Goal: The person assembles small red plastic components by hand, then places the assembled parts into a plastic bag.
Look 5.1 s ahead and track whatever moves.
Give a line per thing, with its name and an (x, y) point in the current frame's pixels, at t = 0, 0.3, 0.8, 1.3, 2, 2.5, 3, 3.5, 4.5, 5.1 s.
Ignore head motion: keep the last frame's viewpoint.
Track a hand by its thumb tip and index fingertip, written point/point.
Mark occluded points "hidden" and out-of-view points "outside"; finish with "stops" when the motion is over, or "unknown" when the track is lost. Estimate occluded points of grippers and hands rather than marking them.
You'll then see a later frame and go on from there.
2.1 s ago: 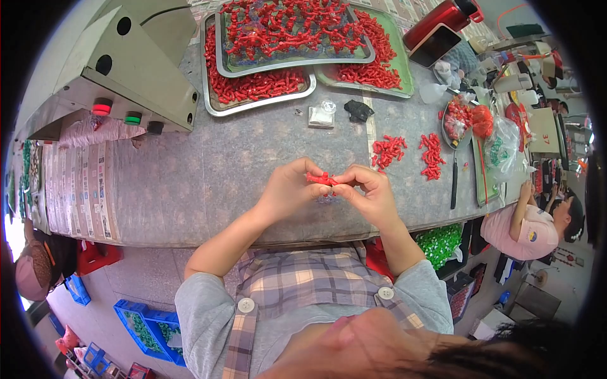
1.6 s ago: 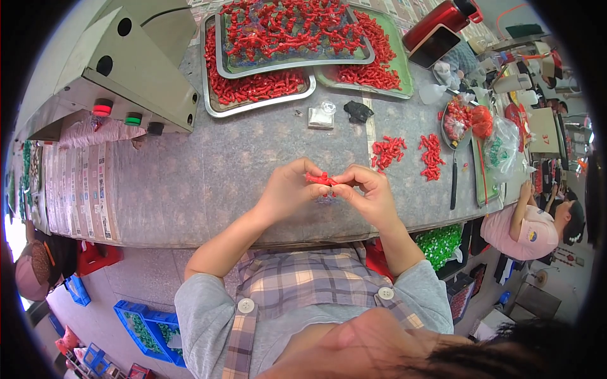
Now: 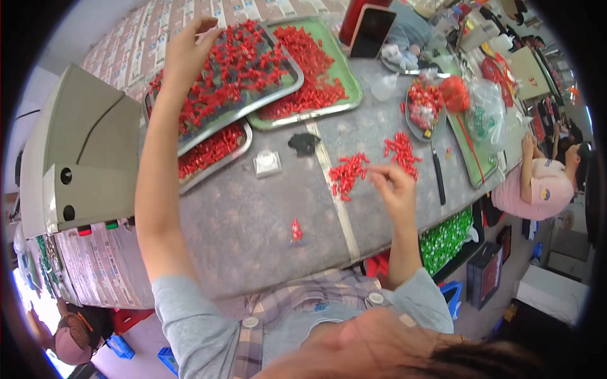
red plastic figurine with clear base: (296, 230) (296, 230) (294, 227) (319, 226) (281, 226) (265, 215) (266, 218) (261, 218) (264, 220) (279, 222)
small red plastic limb piece: hidden hidden (327, 179) (325, 206) (302, 225) (282, 155) hidden hidden (283, 202) (293, 215)
left hand: (213, 35)/(211, 26) (260, 207)/(259, 200) (308, 230)/(296, 211) (321, 230)/(314, 218) (295, 226)/(296, 221) (283, 213)/(279, 212) (287, 214)/(275, 219) (259, 199)/(273, 188) (265, 214)/(279, 204) (284, 223)/(287, 206)
right hand: (369, 174)/(368, 167) (351, 152)/(351, 148) (332, 181)/(332, 174) (325, 212)/(319, 200) (302, 230)/(298, 221) (289, 158)/(288, 151) (282, 145)/(277, 144) (281, 141)/(281, 136) (288, 206)/(286, 199) (296, 216)/(295, 209)

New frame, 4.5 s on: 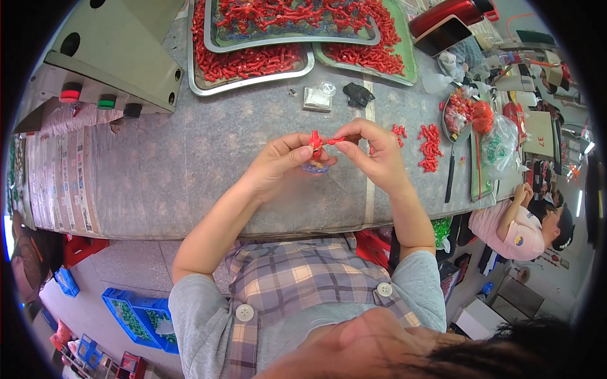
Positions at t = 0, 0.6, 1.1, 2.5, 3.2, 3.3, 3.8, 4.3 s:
red plastic figurine with clear base: (316, 151) (322, 160) (325, 184) (325, 201) stops
small red plastic limb piece: (333, 141) (336, 158) (336, 185) (334, 200) (336, 196) stops
left hand: (311, 147)/(323, 143) (320, 165)/(325, 149) (322, 184)/(323, 176) (329, 195)/(327, 194) (330, 189)/(327, 190) stops
right hand: (337, 147)/(337, 138) (337, 160)/(342, 153) (339, 188)/(350, 182) (334, 205)/(348, 204) (334, 199)/(344, 198) (334, 199)/(344, 198) unknown

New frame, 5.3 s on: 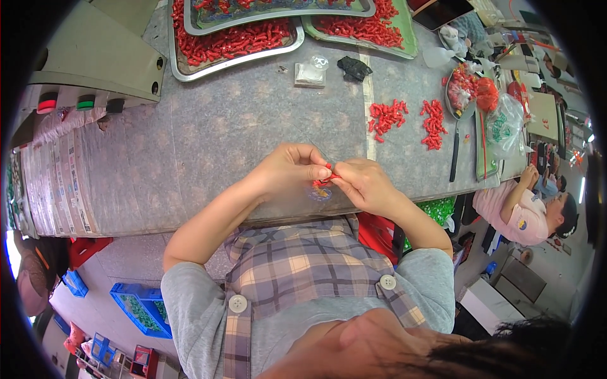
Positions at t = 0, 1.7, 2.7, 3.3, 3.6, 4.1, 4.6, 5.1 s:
red plastic figurine with clear base: (321, 183) (321, 182) (335, 160) (327, 161) (329, 161) (328, 166) (320, 157) (317, 150)
small red plastic limb piece: (335, 176) hidden (340, 170) (336, 157) (341, 160) (340, 158) (340, 162) (341, 144)
left hand: (328, 171)/(326, 171) (328, 171)/(325, 171) (331, 176)/(343, 147) (330, 167)/(340, 169) (334, 164)/(334, 164) (330, 176)/(331, 160) (332, 165)/(331, 135) (330, 156)/(326, 130)

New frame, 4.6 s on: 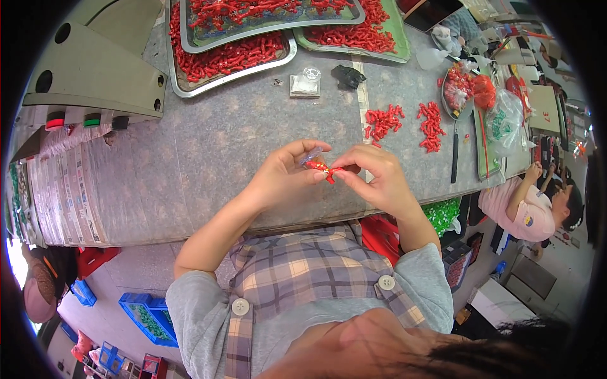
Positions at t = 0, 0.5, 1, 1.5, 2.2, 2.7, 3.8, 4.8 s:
red plastic figurine with clear base: (318, 166) (314, 159) (303, 145) (304, 143) (303, 139) (302, 138) (314, 158) (317, 168)
small red plastic limb piece: (337, 170) (337, 153) (328, 108) (320, 70) (314, 77) (315, 82) (329, 153) (328, 164)
left hand: (328, 173)/(328, 144) (326, 165)/(322, 140) (310, 147)/(298, 138) (310, 143)/(305, 130) (312, 145)/(304, 134) (310, 144)/(302, 133) (318, 166)/(315, 148) (319, 171)/(317, 157)
right hand: (341, 173)/(340, 165) (343, 158)/(340, 152) (334, 78)/(328, 71) (326, 72)/(329, 69) (322, 80)/(321, 76) (323, 84)/(321, 80) (334, 156)/(333, 149) (334, 166)/(334, 160)

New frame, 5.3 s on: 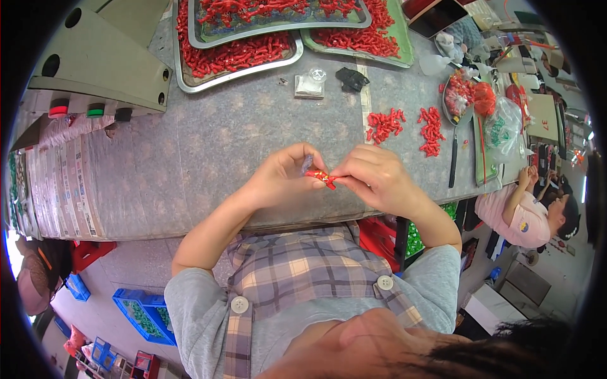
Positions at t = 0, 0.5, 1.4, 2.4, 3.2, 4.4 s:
left hand: (321, 186)/(323, 166) (325, 190)/(325, 173) (314, 169)/(314, 156) (326, 185)/(322, 169) (323, 187)/(327, 179) (310, 167)/(311, 156)
right hand: (340, 182)/(342, 175) (341, 187)/(343, 181) (328, 163)/(332, 160) (340, 185)/(345, 178) (346, 190)/(344, 182) (323, 158)/(328, 155)

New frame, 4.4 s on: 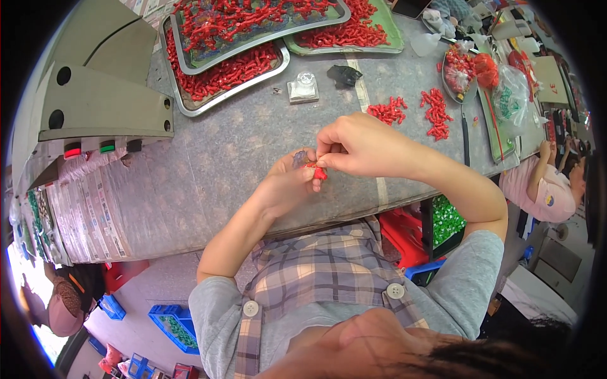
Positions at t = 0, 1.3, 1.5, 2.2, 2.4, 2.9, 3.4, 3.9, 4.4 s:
red plastic figurine with clear base: (316, 171) (324, 166) (326, 170) (306, 153) (303, 148) (306, 151) (296, 151) (299, 142) (291, 139)
small red plastic limb piece: hidden (335, 169) (337, 175) (297, 151) (293, 145) (295, 149) (283, 151) (287, 139) (279, 134)
small red plastic limb piece: hidden hidden hidden hidden hidden (334, 154) (323, 159) (319, 78) (315, 80)
left hand: (313, 170)/(314, 159) (318, 165)/(325, 154) (322, 169)/(327, 161) (312, 161)/(321, 148) (308, 156)/(320, 145) (320, 156)/(321, 153) (314, 157)/(317, 157) (302, 137)/(317, 135) (289, 133)/(300, 137)
right hand: (323, 159)/(328, 156) (334, 174)/(340, 165) (335, 179)/(341, 171) (430, 103)/(430, 97) (427, 106)/(425, 100) (339, 156)/(340, 147) (327, 166)/(323, 151) (330, 78)/(322, 69) (331, 83)/(321, 75)

